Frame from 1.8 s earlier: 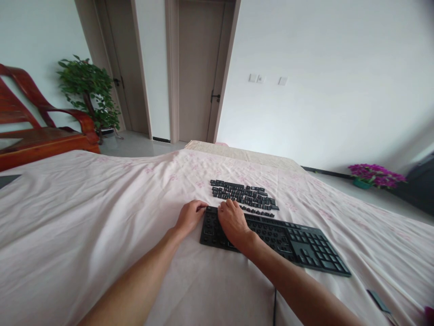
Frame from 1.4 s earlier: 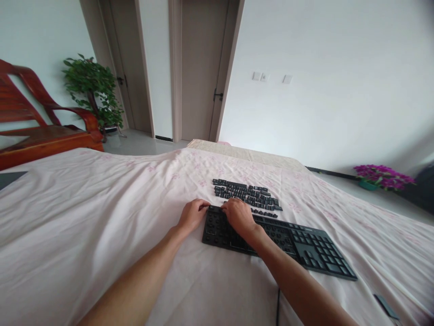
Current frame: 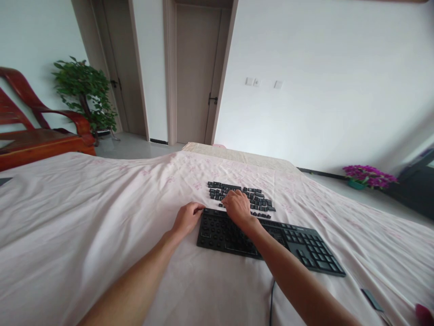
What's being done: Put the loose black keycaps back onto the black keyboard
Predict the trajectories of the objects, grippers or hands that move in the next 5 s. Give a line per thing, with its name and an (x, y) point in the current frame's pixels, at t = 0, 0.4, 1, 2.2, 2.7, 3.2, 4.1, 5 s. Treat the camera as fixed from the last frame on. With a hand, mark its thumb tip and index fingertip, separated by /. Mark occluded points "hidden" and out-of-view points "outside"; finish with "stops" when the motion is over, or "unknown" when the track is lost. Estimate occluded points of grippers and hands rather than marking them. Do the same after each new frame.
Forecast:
small black keycap: (221, 205) (220, 203) (221, 212) stops
right hand: (226, 201)/(226, 205) (222, 201)/(222, 205) (224, 211)/(221, 210) (226, 218)/(222, 215) (225, 213)/(223, 218) (224, 214)/(223, 218) (224, 213)/(221, 212) (223, 214)/(219, 213)

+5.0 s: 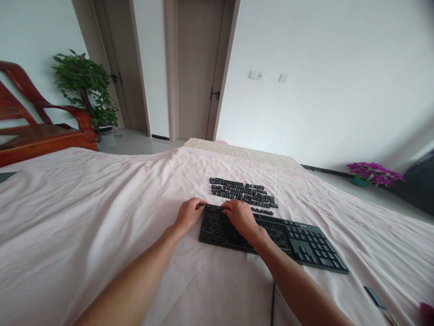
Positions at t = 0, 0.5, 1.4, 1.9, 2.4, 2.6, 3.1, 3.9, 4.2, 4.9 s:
small black keycap: hidden hidden hidden hidden hidden (228, 202) (227, 201) (229, 208) stops
right hand: (225, 210)/(221, 209) (228, 208)/(224, 212) (226, 209)/(222, 213) (227, 211)/(221, 210) (240, 208)/(228, 202) (240, 200)/(235, 200) (230, 199)/(231, 203) (231, 204)/(231, 209) (231, 208)/(231, 213) (232, 212)/(231, 215)

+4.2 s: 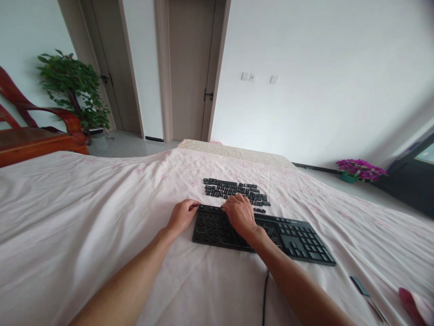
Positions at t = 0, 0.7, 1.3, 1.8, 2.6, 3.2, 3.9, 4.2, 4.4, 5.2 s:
right hand: (224, 207)/(225, 212) (225, 211)/(224, 214) (230, 212)/(225, 212) (231, 200)/(231, 206) (228, 203)/(228, 204) (228, 209)/(228, 211) (232, 217)/(227, 213) (234, 215)/(229, 214) (231, 210)/(231, 217) (233, 216)/(228, 214)

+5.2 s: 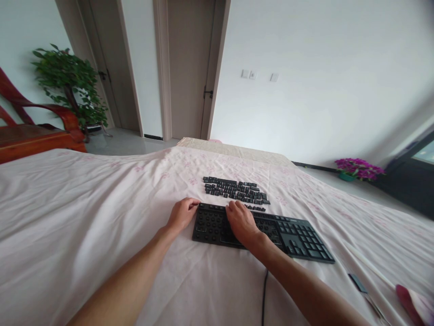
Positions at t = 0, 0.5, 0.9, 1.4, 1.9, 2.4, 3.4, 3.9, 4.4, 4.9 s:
small black keycap: hidden hidden (232, 202) (231, 201) (235, 208) stops
right hand: (233, 215)/(228, 213) (239, 206)/(233, 206) (238, 199)/(236, 203) (233, 199)/(233, 201) (237, 208)/(235, 207) (235, 208)/(235, 212) (237, 210)/(236, 215) (237, 208)/(234, 211) stops

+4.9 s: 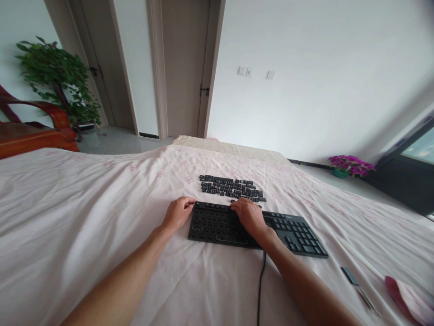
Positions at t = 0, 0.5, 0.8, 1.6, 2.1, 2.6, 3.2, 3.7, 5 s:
right hand: (234, 206)/(231, 208) (234, 207)/(231, 207) (233, 207)/(231, 209) (236, 211)/(232, 213) (234, 207)/(231, 210) (235, 207)/(231, 207) (233, 206)/(232, 211) (233, 206)/(232, 211) (237, 217)/(230, 213)

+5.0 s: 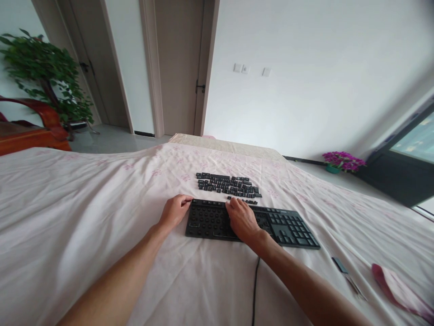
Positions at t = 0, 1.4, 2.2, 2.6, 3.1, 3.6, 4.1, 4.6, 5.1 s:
right hand: (233, 213)/(227, 209) (230, 204)/(227, 205) (234, 213)/(227, 209) (232, 208)/(227, 208) (234, 203)/(231, 203) (231, 203)/(228, 204) (229, 203)/(228, 207) (230, 203)/(229, 207) (233, 212)/(227, 210)

